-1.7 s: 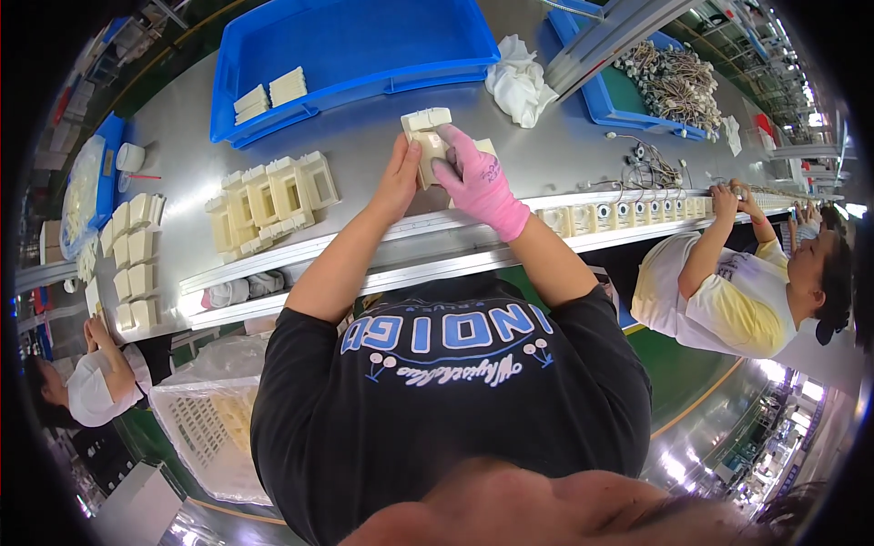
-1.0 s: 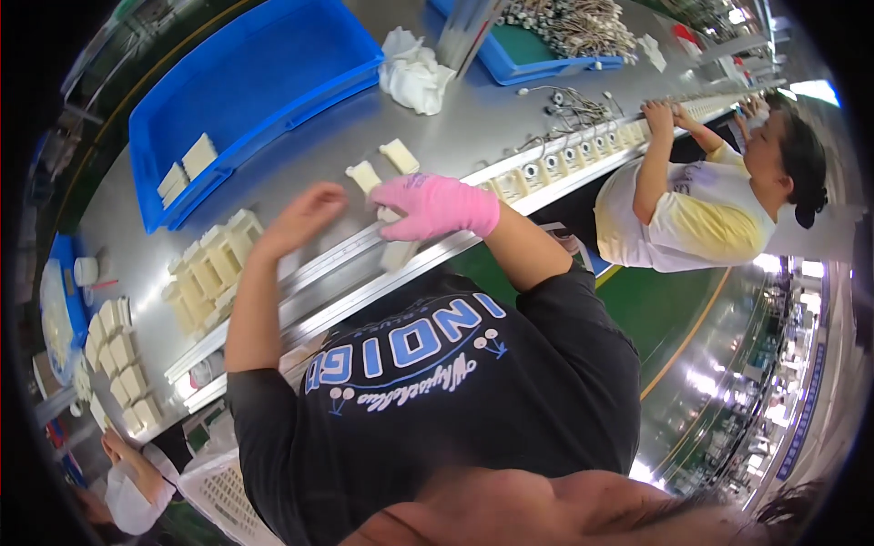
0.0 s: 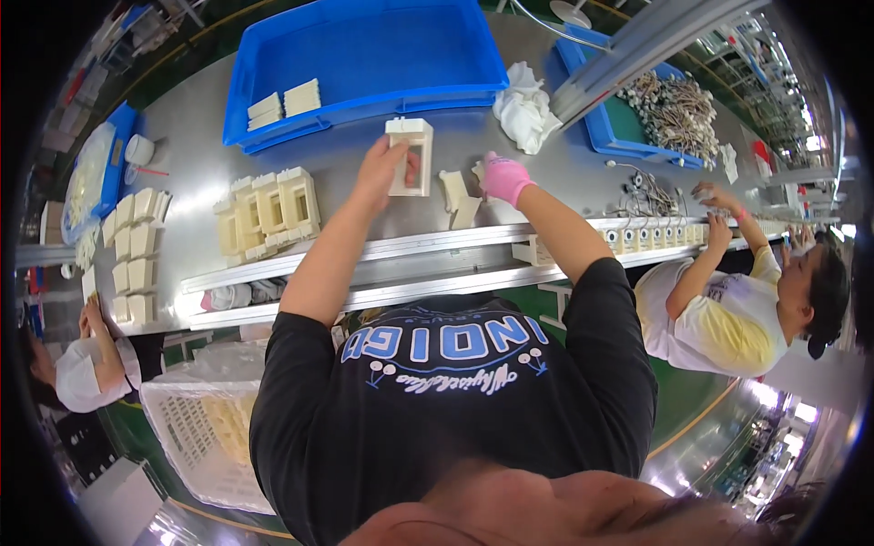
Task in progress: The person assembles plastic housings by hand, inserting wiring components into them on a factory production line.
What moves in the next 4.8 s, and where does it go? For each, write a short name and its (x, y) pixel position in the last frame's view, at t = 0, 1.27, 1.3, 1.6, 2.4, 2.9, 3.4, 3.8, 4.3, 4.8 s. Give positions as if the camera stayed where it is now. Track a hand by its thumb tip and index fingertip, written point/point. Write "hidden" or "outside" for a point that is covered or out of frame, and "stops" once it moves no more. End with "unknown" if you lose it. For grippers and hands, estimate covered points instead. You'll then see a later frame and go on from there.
cream plastic housing: (408, 157) (447, 184) (451, 190) (473, 254) (512, 246) stops
cream plastic housing: (298, 199) (298, 199) (298, 199) (298, 199) (317, 162) (452, 180) (446, 165) (448, 159) (453, 172) (458, 257)
cream cover plate: (482, 175) (447, 182) (451, 188) hidden hidden hidden hidden hidden hidden hidden
cream cover plate: hidden hidden hidden (488, 181) (484, 179) (460, 162) (458, 172) (453, 165) (455, 174) hidden
left hand: (406, 143)/(410, 139) (448, 179)/(453, 173) (453, 187)/(460, 184) (396, 190)/(402, 179) (306, 155)/(307, 133) (448, 159)/(451, 167) (435, 154)/(441, 151) (431, 153)/(444, 147) (454, 164)/(457, 156) (422, 211)/(436, 202)
right hand: (483, 177)/(492, 164) (473, 180)/(469, 139) (473, 187)/(467, 146) (477, 252)/(479, 240) (477, 197)/(478, 192) (473, 176)/(468, 166) (465, 168)/(461, 165) (454, 175)/(466, 147) (463, 187)/(459, 156) (471, 253)/(458, 236)

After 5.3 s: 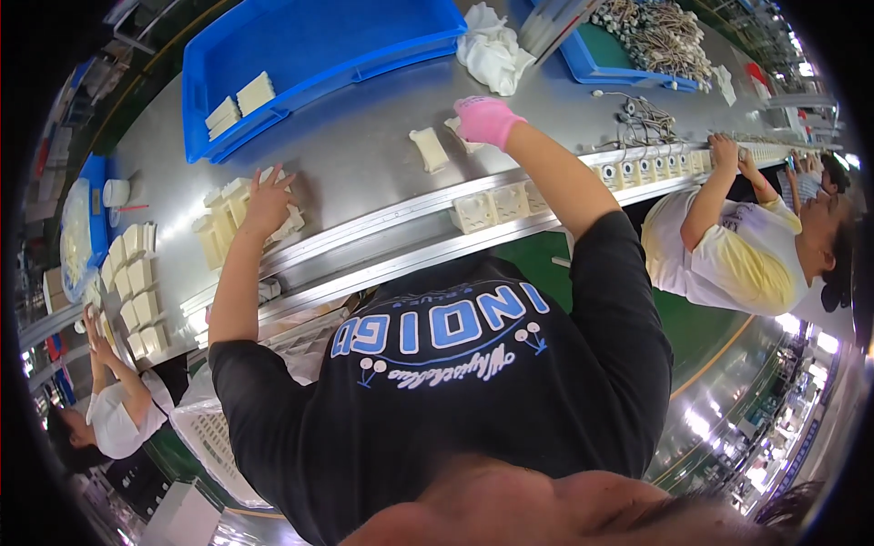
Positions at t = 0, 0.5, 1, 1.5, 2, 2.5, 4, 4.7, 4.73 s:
cream plastic housing: (273, 205) (359, 134) (403, 126) (403, 128) (417, 206) hidden hidden hidden hidden
cream plastic housing: (275, 199) (275, 199) (275, 199) (275, 199) (275, 199) (286, 203) (391, 125) (410, 232) (411, 232)
cream cover plate: (463, 132) (461, 125) (413, 133) (413, 133) hidden hidden hidden hidden hidden
cream cover plate: (429, 149) (429, 149) (429, 149) (429, 149) (429, 149) (429, 149) (397, 130) hidden hidden
left hand: (279, 210)/(296, 203) (357, 125)/(363, 122) (392, 122)/(405, 113) (397, 124)/(407, 111) (420, 184)/(433, 168) (276, 175)/(275, 169) (385, 122)/(394, 109) (336, 172)/(340, 153) (315, 166)/(314, 144)
right hand: (457, 130)/(460, 115) (453, 122)/(460, 112) (418, 135)/(423, 111) (418, 147)/(414, 115) (430, 185)/(422, 171) (407, 194)/(412, 169) (406, 144)/(401, 111) (407, 235)/(400, 211) (405, 235)/(399, 210)

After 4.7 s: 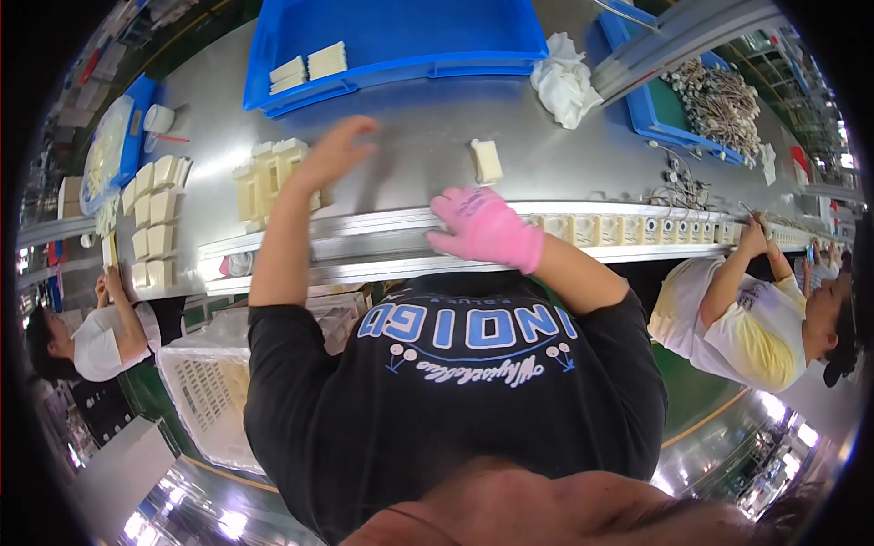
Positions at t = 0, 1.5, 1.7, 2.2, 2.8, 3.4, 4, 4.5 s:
cream plastic housing: (453, 237) hidden hidden (493, 236) stops
cream plastic housing: (289, 164) (445, 138) (443, 133) (449, 154) hidden hidden hidden hidden
cream plastic housing: hidden (264, 181) (264, 181) (264, 181) (264, 181) (365, 145) (446, 138) (442, 135)
cream cover plate: (486, 161) (451, 140) (451, 137) (455, 148) hidden hidden hidden hidden
cream cover plate: hidden hidden hidden hidden (483, 161) (475, 159) (453, 145) (445, 141)
left hand: (371, 149)/(374, 127) (445, 128)/(451, 122) (431, 124)/(445, 109) (458, 145)/(463, 139) (310, 169)/(324, 167) (359, 132)/(355, 127) (440, 130)/(445, 122) (431, 129)/(440, 115)
right hand: (444, 239)/(444, 213) (456, 145)/(465, 121) (456, 151)/(467, 118) (484, 145)/(479, 105) (437, 230)/(440, 204) (473, 171)/(487, 152) (460, 145)/(466, 147) (451, 155)/(454, 120)

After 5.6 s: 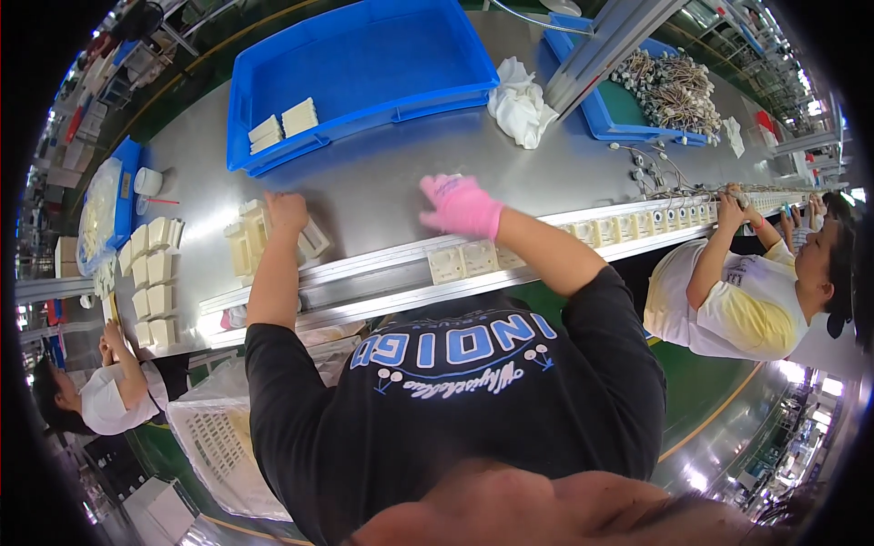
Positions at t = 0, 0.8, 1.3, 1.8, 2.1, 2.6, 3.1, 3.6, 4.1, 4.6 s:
cream plastic housing: (309, 235) (389, 177) (422, 172) (414, 161) (424, 171) (421, 263) (431, 269) stops
cream plastic housing: (258, 231) (258, 231) (258, 231) (258, 231) (258, 231) (258, 231) (256, 227) (317, 176) (379, 176) (380, 179)
cream cover plate: hidden (448, 179) (432, 179) (419, 170) (422, 175) hidden hidden hidden hidden hidden
left hand: (297, 210)/(294, 205) (389, 165)/(384, 138) (411, 163)/(418, 160) (400, 160)/(409, 144) (414, 162)/(423, 155) (409, 228)/(417, 218) (249, 221)/(246, 201) (315, 150)/(313, 131) (376, 157)/(386, 164) (378, 161)/(386, 167)
right hand: (427, 218)/(433, 192) (441, 179)/(444, 171) (438, 174)/(440, 177) (426, 178)/(430, 148) (428, 189)/(422, 159) (417, 250)/(400, 235) (399, 265)/(404, 243) (452, 198)/(457, 179) (449, 193)/(455, 173) (449, 198)/(452, 175)

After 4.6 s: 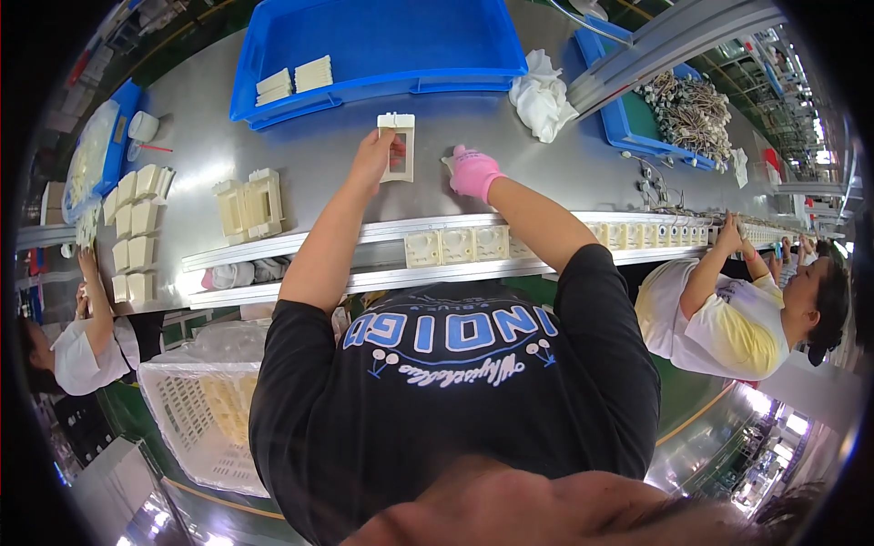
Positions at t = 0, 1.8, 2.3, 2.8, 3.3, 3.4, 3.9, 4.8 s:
cream plastic housing: (594, 235) (594, 235) (594, 235) (618, 236) hidden hidden hidden hidden
cream plastic housing: (490, 243) (490, 243) (490, 243) (548, 238) hidden hidden hidden hidden
cream plastic housing: (456, 246) (456, 246) (456, 246) (529, 237) hidden hidden hidden hidden
cream plastic housing: (396, 147) (368, 202) hidden hidden hidden hidden hidden hidden
cream plastic housing: (264, 201) hidden hidden hidden hidden hidden (291, 197) (423, 140)
cream cover plate: hidden (459, 172) (459, 172) (459, 172) (459, 172) (459, 172) (452, 164) (420, 148)
left hand: (392, 129)/(399, 137) (377, 170)/(384, 162) (265, 174)/(274, 159) (260, 177)/(267, 171) (263, 195)/(273, 195) (263, 196)/(274, 195) (275, 193)/(281, 186) (405, 141)/(412, 131)
right hand: (457, 178)/(463, 156) (388, 214)/(384, 197) (375, 241)/(376, 225) (436, 238)/(435, 222) (578, 230)/(582, 211) (579, 221)/(585, 199) (454, 181)/(458, 164) (425, 158)/(434, 132)

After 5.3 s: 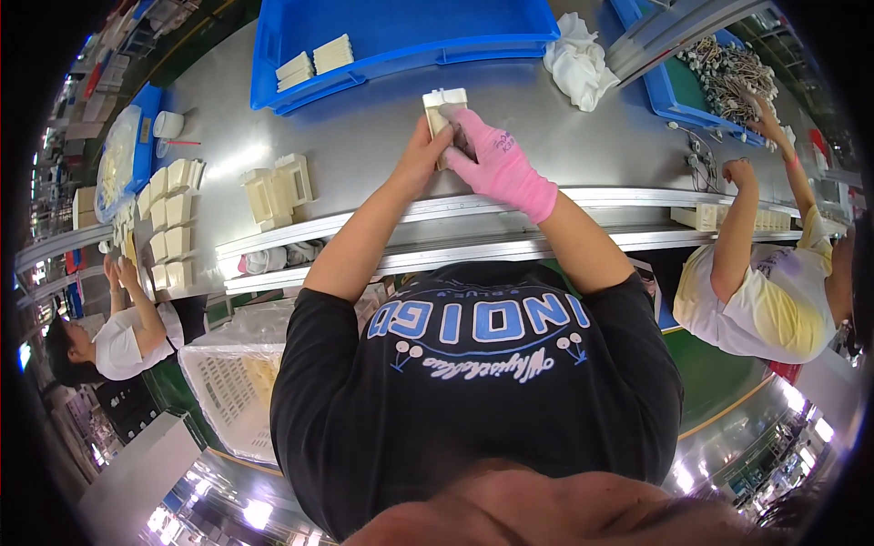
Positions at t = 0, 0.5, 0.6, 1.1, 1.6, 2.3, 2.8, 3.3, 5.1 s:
cream plastic housing: (447, 126) (495, 203) (547, 216) hidden hidden hidden hidden hidden hidden
cream plastic housing: (292, 179) (292, 179) (292, 179) (300, 177) (364, 135) (365, 126) (365, 126) (365, 126) (483, 124)
stacked cream plastic housings: (266, 198) (266, 198) (266, 198) (275, 196) (334, 157) stops
stack of cream cover plates: (332, 55) (332, 55) (332, 55) (332, 55) (332, 55) (332, 55) (351, 51) (492, 100) (524, 149)
left hand: (439, 120)/(446, 107) (471, 182)/(478, 169) (402, 148)/(397, 125) (284, 174)/(256, 176) (342, 144)/(312, 136) (329, 80)/(338, 31) (357, 76)/(332, 37) (505, 111)/(497, 95) (471, 109)/(474, 117)
right hand: (454, 146)/(451, 108) (508, 196)/(493, 143) (551, 197)/(553, 160) (575, 180)/(587, 165) (533, 177)/(536, 173) (539, 183)/(542, 178) (539, 183)/(541, 179) (532, 135)/(543, 107) (550, 132)/(545, 126)

